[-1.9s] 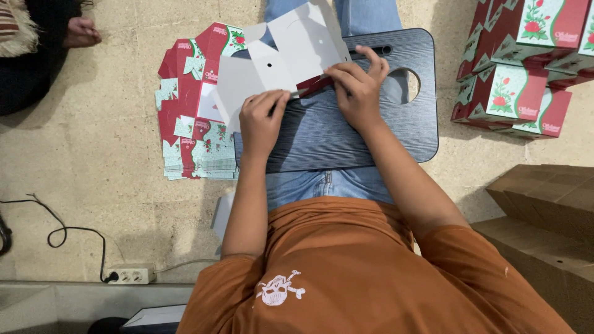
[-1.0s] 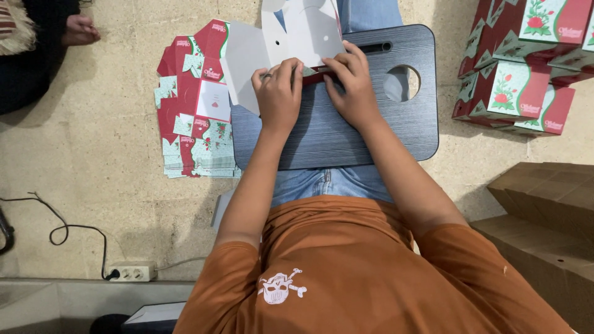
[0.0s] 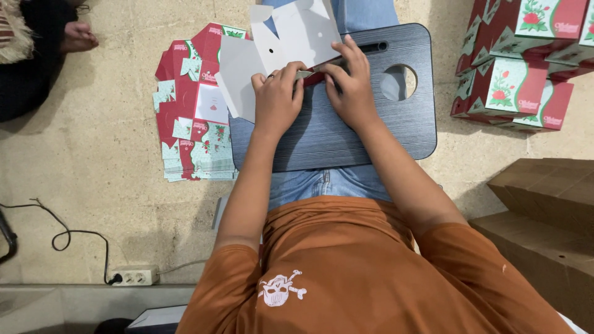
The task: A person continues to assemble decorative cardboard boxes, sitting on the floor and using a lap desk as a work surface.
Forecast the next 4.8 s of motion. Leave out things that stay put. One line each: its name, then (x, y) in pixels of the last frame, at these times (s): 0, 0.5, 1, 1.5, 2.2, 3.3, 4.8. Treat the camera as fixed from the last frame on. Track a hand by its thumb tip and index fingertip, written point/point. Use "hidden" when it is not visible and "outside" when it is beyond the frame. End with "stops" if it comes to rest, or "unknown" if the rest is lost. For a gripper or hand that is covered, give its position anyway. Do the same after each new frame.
red and white folding cardboard box: (286, 48) (287, 49) (289, 46) (291, 54) (292, 41) (298, 49) (308, 64)
left hand: (300, 80)/(305, 72) (303, 78)/(311, 53) (308, 84)/(319, 48) (297, 107)/(306, 106) (295, 67)/(270, 53) (267, 71)/(253, 50) (302, 102)/(305, 98)
right hand: (328, 74)/(322, 69) (328, 75)/(320, 73) (331, 73)/(324, 58) (333, 71)/(323, 66) (324, 75)/(318, 65) (371, 51)/(381, 27) (356, 54)/(350, 43)

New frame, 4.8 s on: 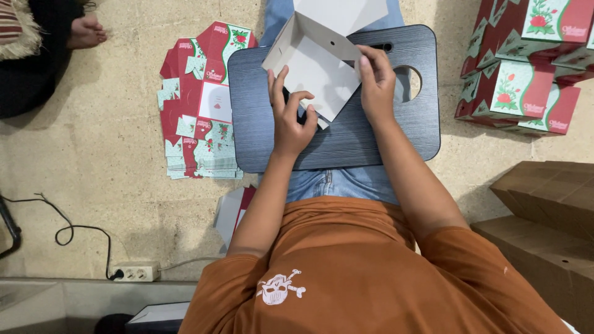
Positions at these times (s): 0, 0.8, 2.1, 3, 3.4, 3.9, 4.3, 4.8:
red and white folding cardboard box: (316, 67) (330, 61) (320, 78) (323, 77) (324, 77) (329, 71) (329, 61) (289, 45)
left hand: (308, 105)/(312, 101) (315, 119)/(313, 101) (317, 68)/(325, 64) (321, 66)/(312, 54) (323, 68)/(313, 51) (326, 69)/(315, 52) (325, 115)/(314, 105) (299, 85)/(298, 75)
right hand: (363, 58)/(358, 47) (349, 61)/(365, 54) (332, 76)/(335, 73) (335, 80)/(339, 78) (336, 77)/(341, 80) (345, 68)/(345, 67) (352, 63)/(354, 60) (363, 66)/(367, 47)

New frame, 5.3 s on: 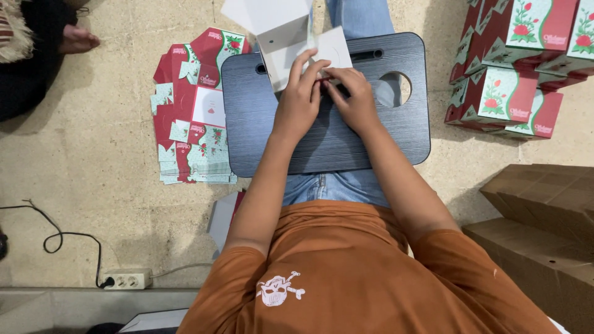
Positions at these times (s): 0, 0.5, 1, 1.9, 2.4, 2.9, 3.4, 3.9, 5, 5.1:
red and white folding cardboard box: (295, 48) (305, 49) (310, 53) (312, 58) (325, 57) (323, 62) (323, 46) (324, 43) (316, 48) (315, 45)
left hand: (317, 82)/(329, 61) (312, 87)/(316, 83) (311, 90)/(314, 89) (303, 91)/(294, 90) (312, 94)/(316, 80) (317, 113)/(305, 92) (291, 97)/(296, 95) (320, 108)/(298, 97) (278, 103)/(273, 87) (275, 102)/(270, 86)
right hand: (325, 83)/(323, 70) (328, 83)/(325, 82) (324, 88)/(321, 87) (340, 80)/(338, 72) (324, 79)/(363, 57) (359, 71)/(363, 55) (355, 64)/(368, 49) (341, 71)/(360, 51) (327, 80)/(349, 45) (330, 75)/(349, 44)

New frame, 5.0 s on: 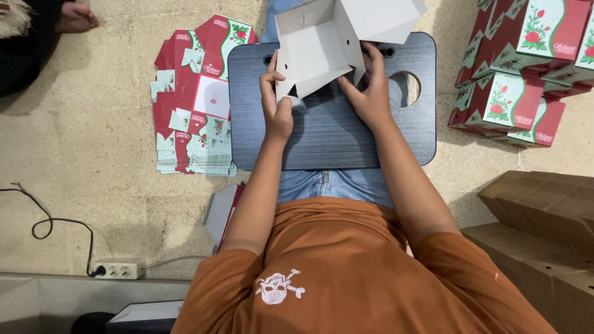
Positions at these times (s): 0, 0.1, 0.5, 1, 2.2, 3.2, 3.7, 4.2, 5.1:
red and white folding cardboard box: (329, 45) (329, 41) (338, 39) (338, 40) (336, 35) (343, 34) (341, 36) (338, 36) (337, 34)
left hand: (287, 99)/(284, 82) (284, 97)/(280, 80) (315, 100)/(311, 93) (310, 93)/(313, 89) (316, 74)/(321, 62) (315, 80)/(333, 64) (318, 82)/(318, 81) (313, 73)/(314, 58) (325, 80)/(330, 63)
right hand: (338, 78)/(364, 44) (342, 73)/(364, 43) (349, 67)/(362, 52) (350, 68)/(361, 59) (344, 74)/(348, 66) (349, 76)/(340, 59) (349, 74)/(341, 56) (345, 77)/(338, 57) (383, 68)/(378, 91)

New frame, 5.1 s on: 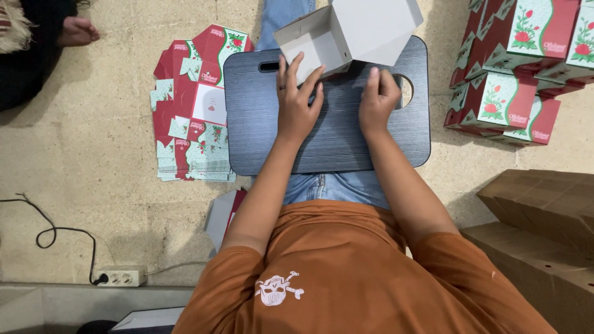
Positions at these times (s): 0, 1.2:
left hand: (320, 84)/(324, 68) (310, 85)/(276, 57)
right hand: (375, 70)/(372, 94) (358, 76)/(365, 63)

